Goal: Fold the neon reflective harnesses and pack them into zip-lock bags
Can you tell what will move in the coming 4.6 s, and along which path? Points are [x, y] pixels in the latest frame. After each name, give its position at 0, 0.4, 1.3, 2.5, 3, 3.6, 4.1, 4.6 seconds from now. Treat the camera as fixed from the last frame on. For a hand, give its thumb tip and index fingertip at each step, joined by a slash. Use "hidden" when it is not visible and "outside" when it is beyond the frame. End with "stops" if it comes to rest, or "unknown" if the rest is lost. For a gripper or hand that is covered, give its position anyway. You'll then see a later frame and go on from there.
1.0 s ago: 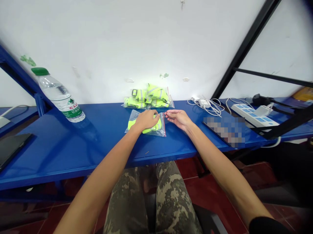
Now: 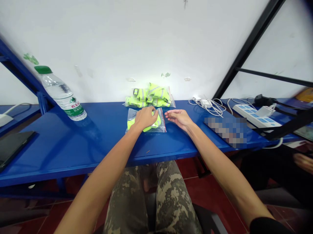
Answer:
clear zip-lock bag: [146, 121] [142, 117] [142, 115] [149, 118] [151, 120] [148, 120] [145, 117] [142, 116]
left hand: [157, 111]/[155, 111] [153, 106]/[151, 105] [154, 105]/[152, 103] [148, 96]/[152, 100] [136, 93]/[150, 99] [158, 111]/[156, 103] [156, 108]/[154, 99] [154, 106]/[151, 98]
right hand: [166, 115]/[168, 113] [161, 124]/[162, 118] [159, 120]/[162, 120] [160, 119]/[164, 119] [160, 117]/[163, 119] [160, 120]/[163, 116] [162, 118]/[164, 113] [159, 119]/[163, 114]

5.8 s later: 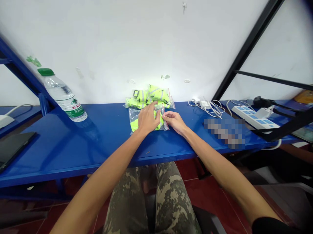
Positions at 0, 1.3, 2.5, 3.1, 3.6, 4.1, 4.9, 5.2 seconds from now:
neon reflective harness: [148, 122] [149, 123] [151, 125] [151, 125] [150, 124] [147, 123] [144, 119] [152, 116]
left hand: [160, 112]/[158, 103] [162, 114]/[161, 105] [165, 116]/[164, 107] [165, 117]/[165, 107] [163, 115]/[162, 106] [159, 113]/[158, 104] [156, 106]/[152, 99] [153, 116]/[149, 108]
right hand: [161, 117]/[163, 118] [162, 116]/[164, 115] [165, 111]/[165, 114] [166, 110]/[167, 112] [164, 115]/[167, 110] [162, 118]/[164, 110] [161, 122]/[161, 114] [162, 119]/[161, 111]

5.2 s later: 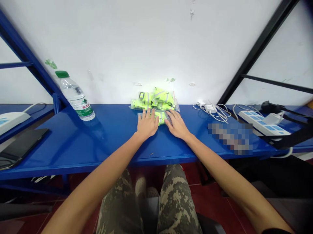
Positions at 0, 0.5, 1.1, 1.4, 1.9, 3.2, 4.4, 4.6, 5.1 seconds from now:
clear zip-lock bag: [156, 118] [156, 117] [150, 116] [149, 115] [151, 112] [150, 113] [129, 121] [125, 118] [125, 118]
neon reflective harness: [156, 118] [157, 117] [148, 116] [148, 116] [150, 113] [149, 114] [184, 111] [173, 116] [174, 119]
left hand: [158, 118]/[154, 109] [156, 114]/[155, 110] [163, 114]/[163, 116] [166, 119]/[161, 122] [162, 118]/[162, 122] [162, 119]/[162, 123] [126, 110]/[120, 107] [170, 126]/[167, 103] [160, 119]/[160, 108]
right hand: [166, 121]/[166, 113] [161, 117]/[161, 113] [165, 118]/[167, 112] [163, 119]/[165, 113] [164, 112]/[167, 110] [162, 118]/[166, 116] [194, 97]/[194, 101] [182, 100]/[186, 111] [172, 119]/[168, 115]

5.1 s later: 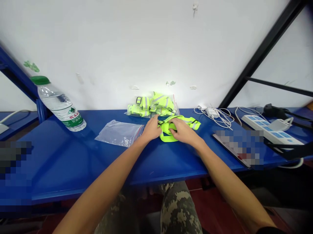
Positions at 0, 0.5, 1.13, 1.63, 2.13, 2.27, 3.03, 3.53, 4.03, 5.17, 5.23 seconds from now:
neon reflective harness: [175, 127] [175, 126] [173, 126] [173, 126] [171, 124] [172, 128] [177, 131] [183, 127] [194, 122] stops
clear zip-lock bag: [163, 101] [163, 101] [163, 101] [163, 101] [163, 101] [163, 101] [163, 101] [163, 101] [163, 101] [162, 113] [162, 113]
neon reflective harness: [162, 101] [162, 101] [162, 101] [162, 101] [162, 101] [162, 101] [162, 101] [162, 101] [162, 101] [162, 116] [162, 116]
left hand: [160, 127]/[160, 114] [166, 130]/[164, 115] [165, 127]/[167, 112] [169, 122]/[166, 112] [164, 123]/[156, 112] [161, 120]/[153, 105] [172, 126]/[173, 117] [173, 122]/[167, 112] [172, 122]/[171, 117] [167, 115]/[165, 120] [167, 115]/[165, 121]
right hand: [174, 128]/[169, 123] [175, 131]/[171, 125] [178, 128]/[175, 114] [174, 132]/[174, 119] [182, 124]/[185, 117] [182, 127]/[182, 117] [175, 131]/[173, 121] [189, 118]/[191, 114] [172, 104]/[174, 100] [168, 119]/[171, 115] [168, 118]/[171, 114]

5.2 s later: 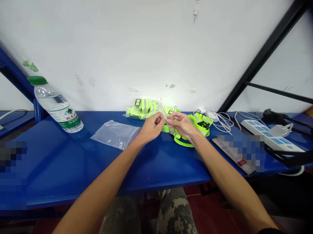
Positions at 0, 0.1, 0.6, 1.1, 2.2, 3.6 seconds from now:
clear zip-lock bag: [160, 117] [160, 117] [164, 117] [130, 117] [117, 130] [117, 130]
neon reflective harness: [160, 120] [160, 120] [165, 117] [186, 108] [174, 129] [158, 137]
left hand: [165, 119]/[163, 124] [165, 119]/[163, 124] [169, 122]/[169, 126] [116, 105]/[114, 114] [161, 131]/[167, 118] unknown
right hand: [166, 123]/[169, 119] [166, 122]/[170, 118] [169, 123]/[170, 122] [196, 106]/[194, 105] [181, 115]/[179, 108] [171, 124]/[166, 119]

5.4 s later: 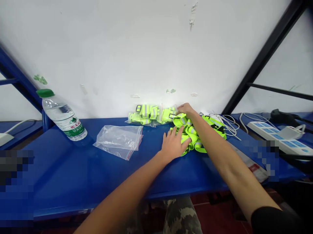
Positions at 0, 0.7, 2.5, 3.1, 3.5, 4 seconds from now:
neon reflective harness: [186, 135] [176, 148] stops
clear zip-lock bag: [169, 115] [165, 130] [123, 122] [115, 124] stops
neon reflective harness: [168, 115] [165, 132] [189, 119] [168, 133] [172, 129] [169, 130]
left hand: [190, 139]/[183, 126] [167, 120]/[164, 126] [126, 116]/[113, 109] [174, 126]/[172, 122] [166, 117]/[164, 115] [166, 118]/[161, 112]
right hand: [175, 111]/[177, 108] [165, 131]/[169, 120] [210, 100]/[206, 105] [173, 126]/[169, 124] [178, 127]/[174, 124] [175, 129]/[168, 120]

